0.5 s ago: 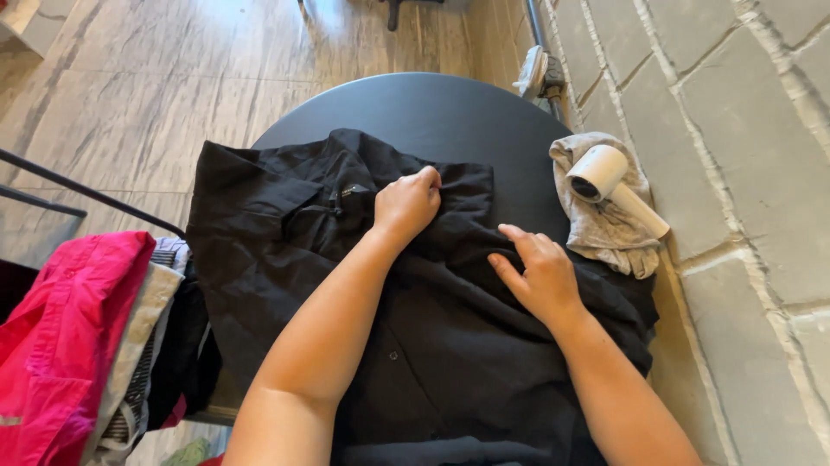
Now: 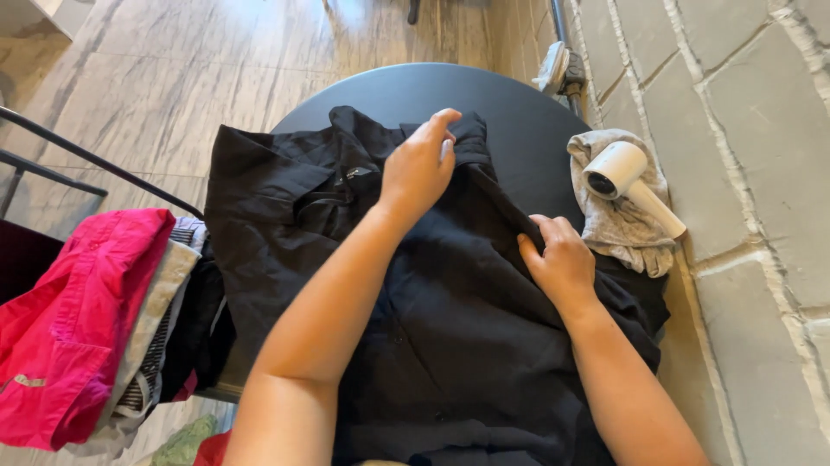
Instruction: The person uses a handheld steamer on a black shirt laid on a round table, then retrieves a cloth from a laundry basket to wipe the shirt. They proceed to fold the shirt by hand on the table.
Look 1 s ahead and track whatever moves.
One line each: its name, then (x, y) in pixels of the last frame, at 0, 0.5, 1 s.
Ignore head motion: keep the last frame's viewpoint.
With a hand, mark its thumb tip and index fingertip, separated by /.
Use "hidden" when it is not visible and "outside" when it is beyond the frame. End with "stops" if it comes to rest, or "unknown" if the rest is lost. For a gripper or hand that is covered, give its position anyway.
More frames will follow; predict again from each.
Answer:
black button-up shirt: (428, 291) (406, 292) (392, 336)
left hand: (442, 142)/(451, 115) (211, 191)/(241, 198) (84, 199)/(93, 196)
right hand: (519, 237)/(531, 216) (505, 235)/(524, 214) (589, 251)/(579, 219)

